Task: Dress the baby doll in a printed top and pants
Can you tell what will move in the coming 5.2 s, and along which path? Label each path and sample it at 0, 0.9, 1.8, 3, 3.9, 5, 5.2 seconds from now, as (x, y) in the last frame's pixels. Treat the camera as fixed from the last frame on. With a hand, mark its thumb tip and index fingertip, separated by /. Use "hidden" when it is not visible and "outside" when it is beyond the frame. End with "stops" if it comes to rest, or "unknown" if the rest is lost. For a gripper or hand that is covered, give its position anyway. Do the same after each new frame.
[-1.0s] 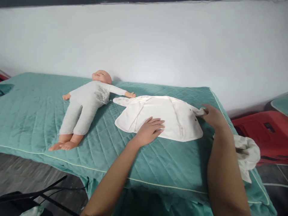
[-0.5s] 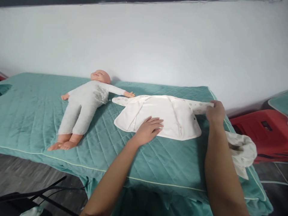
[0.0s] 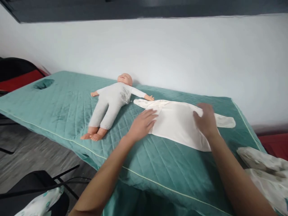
baby doll: (113, 98) (118, 98) (181, 114) (187, 120) (187, 122) (179, 115) (179, 116)
printed white baby top: (175, 122) (152, 120) (152, 120) (162, 121) (160, 118) (197, 133) (196, 134)
left hand: (155, 122)/(159, 117) (103, 91)/(116, 101) unknown
right hand: (194, 112)/(195, 106) (122, 77)/(137, 75) (185, 90)/(193, 87) (163, 104)/(167, 102) (169, 101)/(172, 98) (190, 108)/(191, 101) (187, 109)/(188, 101)

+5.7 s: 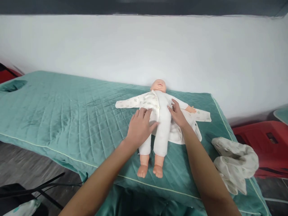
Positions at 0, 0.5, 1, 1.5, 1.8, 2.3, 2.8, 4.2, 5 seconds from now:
baby doll: (162, 114) (162, 114) (162, 114) (159, 101) (160, 121) (156, 125) (157, 130) (154, 125) (154, 125)
printed white baby top: (149, 103) (150, 109) (148, 116) (175, 127) (180, 123) (180, 122) (186, 118) (156, 113) (151, 110)
left hand: (157, 123)/(154, 111) (149, 109)/(150, 109) (176, 94)/(173, 94) (180, 108)/(185, 104) (178, 103)/(183, 99) (177, 106)/(181, 104) (177, 105)/(178, 105) (163, 92)/(163, 89) (138, 110)/(141, 108)
right hand: (167, 106)/(171, 100) (167, 107)/(170, 100) (168, 107)/(170, 100) (168, 109)/(164, 107) (191, 113)/(192, 119) (197, 109)/(199, 110) (212, 100)/(197, 105) (161, 107)/(157, 105) (155, 113)/(154, 102)

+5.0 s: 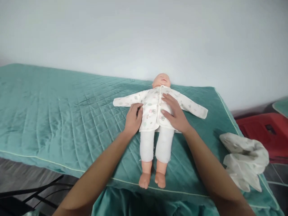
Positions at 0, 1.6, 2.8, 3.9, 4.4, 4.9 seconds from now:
printed white baby top: (157, 108) (160, 111) (161, 104) (160, 105) (160, 99) (160, 99)
left hand: (141, 108)/(144, 105) (131, 122)/(134, 122) (123, 93)/(126, 92) (112, 98)/(108, 94) (155, 109)/(159, 104) (156, 122)/(159, 117)
right hand: (162, 111)/(160, 99) (198, 125)/(192, 121) (188, 101)/(188, 97) (200, 102)/(210, 96) (163, 121)/(163, 102) (166, 118)/(163, 106)

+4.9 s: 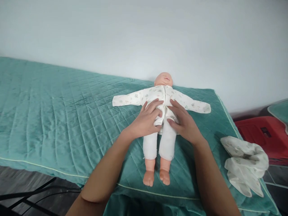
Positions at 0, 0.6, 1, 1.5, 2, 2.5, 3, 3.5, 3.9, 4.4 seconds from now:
printed white baby top: (163, 101) (141, 107) (139, 108) stops
printed white baby pants: (245, 164) (245, 164) (245, 164) (241, 169) outside hidden hidden hidden hidden (159, 214)
left hand: (159, 125)/(162, 120) (128, 101)/(127, 105) (123, 115)/(120, 113) (150, 127)/(152, 123) outside/(216, 171) unknown
right hand: (169, 121)/(167, 108) (188, 115)/(190, 114) (204, 138)/(205, 132) (228, 152)/(241, 154) (202, 170)/(197, 141) unknown

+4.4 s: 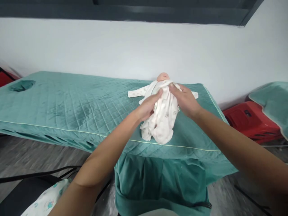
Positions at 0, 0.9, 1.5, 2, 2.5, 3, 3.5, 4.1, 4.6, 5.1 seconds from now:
printed white baby pants: (163, 113) (165, 114) (164, 115) (168, 118) (161, 132) (159, 133) (160, 126) (161, 118) (156, 116) (157, 115)
left hand: (166, 93)/(170, 97) (168, 106)/(170, 102) (164, 101)/(167, 100) (170, 114)/(173, 111) (168, 125)/(166, 126) (168, 127)/(166, 127) (168, 122)/(172, 114) (165, 106)/(164, 104) (155, 104)/(156, 102) (157, 110)/(159, 105)
right hand: (169, 86)/(163, 91) (170, 93)/(162, 98) (172, 100)/(165, 100) (179, 102)/(176, 98) (170, 132)/(168, 128) (171, 127)/(170, 124) (176, 122)/(178, 122) (176, 112)/(177, 110) (156, 107)/(161, 107) (162, 102)/(163, 103)

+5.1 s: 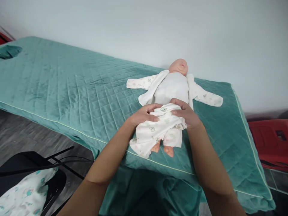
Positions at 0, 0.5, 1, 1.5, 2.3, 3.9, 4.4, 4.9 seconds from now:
printed white baby pants: (158, 127) (153, 127) (164, 123) (159, 130) (162, 148) (161, 124) (163, 125) (164, 125)
left hand: (160, 121)/(165, 110) (157, 107)/(159, 106) (162, 119)/(163, 110) (158, 117)/(159, 113) (151, 158)/(150, 150) (155, 104)/(154, 101) (154, 105)/(153, 101) (154, 107)/(153, 102)
right hand: (171, 111)/(172, 109) (156, 123)/(153, 115) (167, 106)/(165, 104) (159, 121)/(154, 114) (161, 131)/(161, 128) (165, 117)/(164, 114) unknown

